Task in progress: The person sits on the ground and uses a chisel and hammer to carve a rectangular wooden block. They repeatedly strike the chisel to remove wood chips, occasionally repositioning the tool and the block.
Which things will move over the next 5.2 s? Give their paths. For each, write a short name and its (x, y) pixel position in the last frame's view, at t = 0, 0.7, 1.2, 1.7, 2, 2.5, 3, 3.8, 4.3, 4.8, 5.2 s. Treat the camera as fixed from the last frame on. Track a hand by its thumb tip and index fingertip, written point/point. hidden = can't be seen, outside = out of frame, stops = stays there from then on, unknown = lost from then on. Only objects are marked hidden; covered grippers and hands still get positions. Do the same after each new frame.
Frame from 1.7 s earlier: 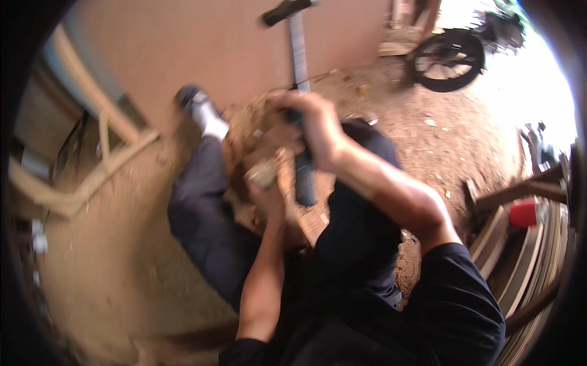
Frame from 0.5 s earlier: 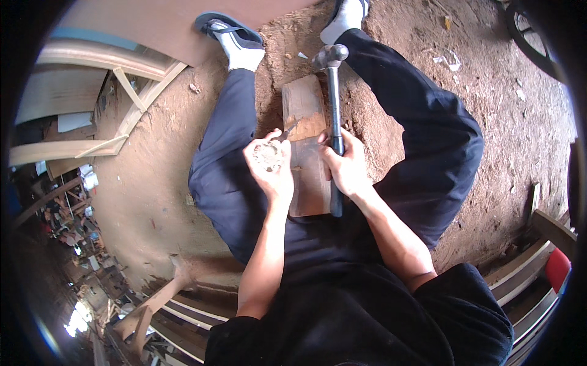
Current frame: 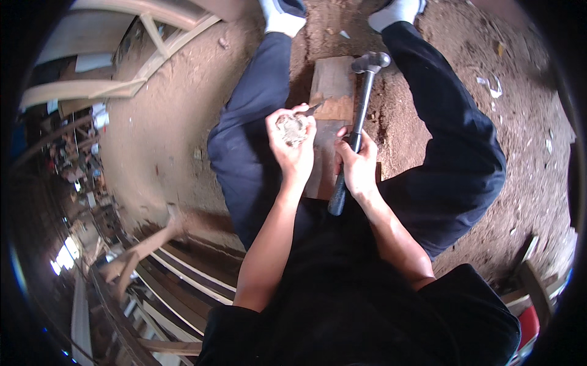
ball-peen hammer with black grip: (359, 124) (349, 132) (348, 133) (348, 134) (347, 131) (348, 132) (346, 132) (351, 129) (345, 130) stops
chisel with frayed wooden handle: (294, 125) (295, 131) (289, 131) (287, 133) (300, 148) (296, 158) (303, 158) (330, 149) stops
left hand: (313, 121)/(292, 112) (314, 129)/(292, 115) (308, 129)/(282, 115) (300, 132)/(281, 121) (317, 147)/(299, 134) (312, 158)/(292, 141) (317, 157)/(301, 137) (289, 266)/(299, 244) (230, 339)/(259, 338) (235, 343)/(264, 337) (236, 342)/(263, 333)
right hand: (338, 139)/(339, 136) (335, 148)/(336, 144) (337, 148)/(337, 145) (334, 146)/(334, 143) (334, 147)/(333, 144) (336, 148)/(335, 144) (331, 146)/(332, 145) (328, 141)/(338, 141) (324, 142)/(332, 141) stops

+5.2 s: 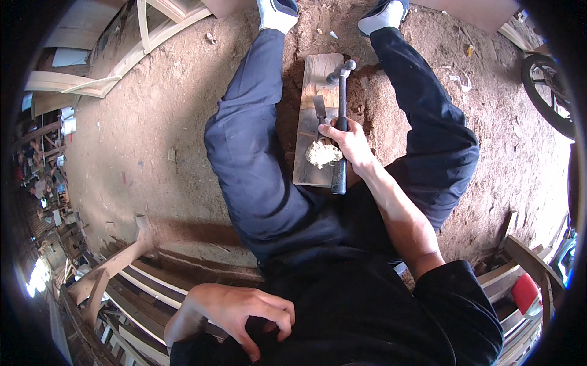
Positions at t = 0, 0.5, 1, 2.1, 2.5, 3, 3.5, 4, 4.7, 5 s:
ball-peen hammer with black grip: (342, 115) (342, 116) (346, 117) (429, 148) (405, 158) (383, 156) (370, 152) (393, 156) (390, 158) (385, 149)
chisel with frayed wooden handle: (323, 137) (323, 138) (325, 138) (346, 131) (333, 118) (347, 109) (347, 109) (341, 113) (334, 116) (325, 118)
left hand: (258, 358)/(291, 338) (271, 227)/(262, 222) (331, 155)/(332, 124) (365, 134)/(352, 120) (352, 120)/(335, 100) (363, 117)/(340, 88) (363, 115)/(342, 87) (360, 112)/(352, 95) (356, 121)/(339, 100) (347, 120)/(331, 106)
right hand: (320, 128)/(328, 129) (320, 127)/(326, 129) (331, 124)/(328, 124) (394, 188)/(401, 181) (387, 201)/(390, 198) (382, 198)/(388, 197) (370, 195)/(377, 194) (387, 192)/(395, 201) (387, 189)/(395, 197) (385, 184)/(394, 193)

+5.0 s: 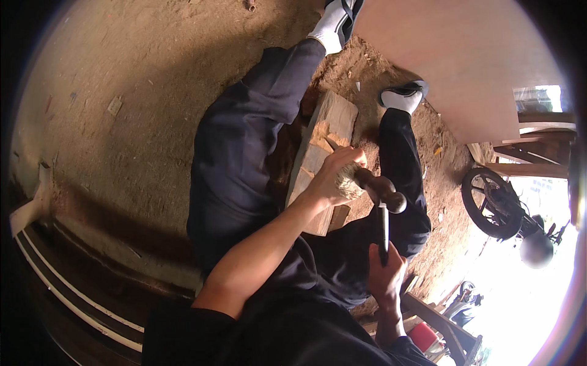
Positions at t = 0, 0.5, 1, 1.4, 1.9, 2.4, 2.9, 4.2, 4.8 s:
ball-peen hammer with black grip: (382, 220) (403, 249) (388, 231) (377, 218) (416, 246) (383, 213) (400, 221) (379, 224) (353, 222)
chisel with frayed wooden handle: (347, 171) (348, 172) (347, 172) (348, 169) (351, 166) (354, 165) (350, 162) (348, 170) (326, 165)
left hand: (365, 183)/(363, 165) (365, 182)/(362, 165) (367, 183)/(363, 166) (369, 183)/(368, 161) (369, 178)/(365, 151) (364, 184)/(362, 144) (366, 175)/(365, 143) (356, 185)/(359, 151) (348, 164)/(342, 160)
right hand: (375, 248)/(376, 256) (378, 256)/(378, 263) (367, 249)/(371, 253) (371, 246)/(374, 257) (380, 251)/(376, 261) (368, 240)/(369, 250) (380, 243)/(376, 256) (363, 250)/(364, 260) (350, 251)/(353, 246)

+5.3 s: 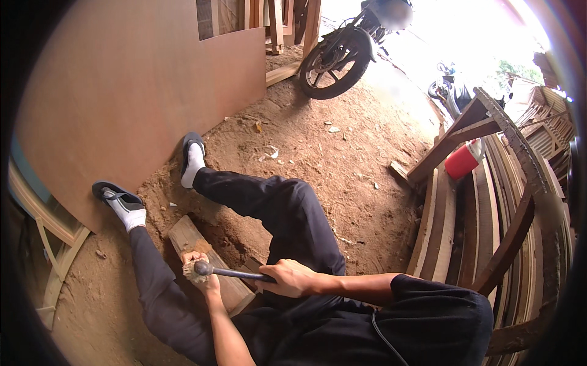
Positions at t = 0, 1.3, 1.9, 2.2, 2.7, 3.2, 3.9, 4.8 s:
ball-peen hammer with black grip: (237, 274) (238, 274) (250, 264) (257, 259) (256, 277) (268, 274) (251, 269) (261, 247)
chisel with frayed wooden handle: (194, 267) (197, 267) (201, 265) (208, 266) (210, 265) (215, 266) (211, 265) (216, 251)
left hand: (203, 254)/(200, 260) (203, 252)/(200, 259) (205, 252)/(203, 255) (216, 252)/(207, 255) (217, 255)/(209, 258) (227, 255)/(216, 257) (205, 251)/(211, 257) (228, 242)/(215, 244)
right hand: (259, 283)/(268, 279) (260, 284)/(265, 277) (264, 281)/(273, 277) (273, 280)/(283, 278) (273, 286)/(279, 280) (281, 285)/(287, 280) (274, 277)/(283, 274) (278, 268)/(290, 266)

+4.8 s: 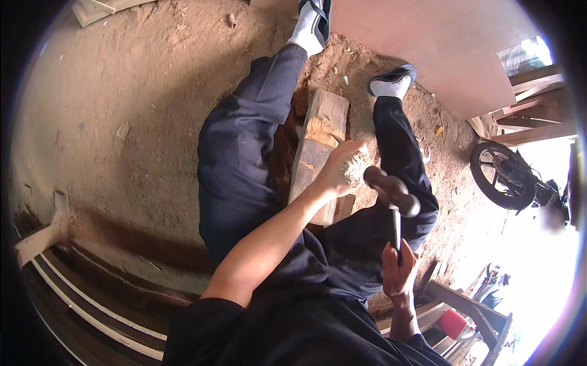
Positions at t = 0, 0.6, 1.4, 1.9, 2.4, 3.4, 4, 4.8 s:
ball-peen hammer with black grip: (394, 218) (383, 201) (384, 202) (387, 207) (393, 210) (431, 227) (381, 206) (380, 190)
chisel with frayed wooden handle: (352, 162) (350, 162) (353, 161) (357, 160) (349, 162) (344, 158) (350, 155) (345, 149)
left hand: (368, 172)/(362, 159) (364, 164)/(359, 154) (368, 170)/(363, 158) (369, 165)/(364, 159) (366, 160)/(363, 162) (357, 157)/(353, 155) (361, 157)/(353, 150) (362, 151)/(355, 144)
right hand: (385, 245)/(388, 252) (383, 232)/(383, 241) (385, 234)/(385, 241) (381, 239)/(382, 247) (386, 239)/(375, 254) (410, 250)/(393, 256) (382, 236)/(384, 242) (380, 226)/(382, 235)

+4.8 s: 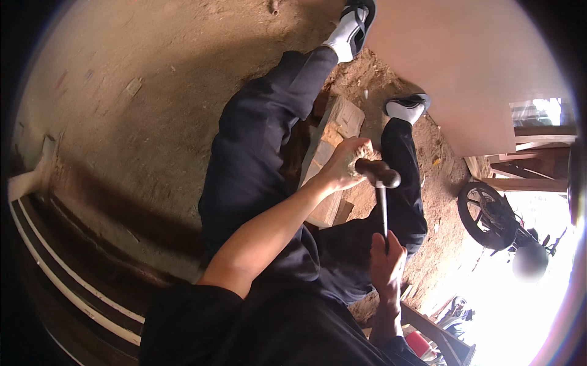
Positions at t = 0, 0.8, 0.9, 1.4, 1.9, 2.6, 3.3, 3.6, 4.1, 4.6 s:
ball-peen hammer with black grip: (382, 201) (394, 199) (410, 211) (381, 194) (397, 201) (394, 196) (384, 217) (383, 226) stops
chisel with frayed wooden handle: (356, 156) (356, 156) (358, 157) (356, 157) (353, 154) (358, 157) (354, 167) (355, 183) (354, 181) (353, 177)
left hand: (371, 162)/(366, 153) (373, 163)/(372, 152) (372, 164)/(371, 152) (374, 158)/(370, 152) (373, 157)/(369, 151) (372, 162)/(369, 153) (369, 173)/(366, 164) (370, 184)/(368, 178) (369, 181)/(366, 177) (368, 177)/(367, 174)
right hand: (378, 236)/(377, 244) (383, 231)/(379, 242) (382, 233)/(378, 241) (378, 227)/(376, 240) (385, 231)/(380, 242) (385, 226)/(382, 234) (375, 240)/(367, 255) (373, 246)/(364, 258) (374, 244)/(363, 258) (376, 242)/(363, 257)

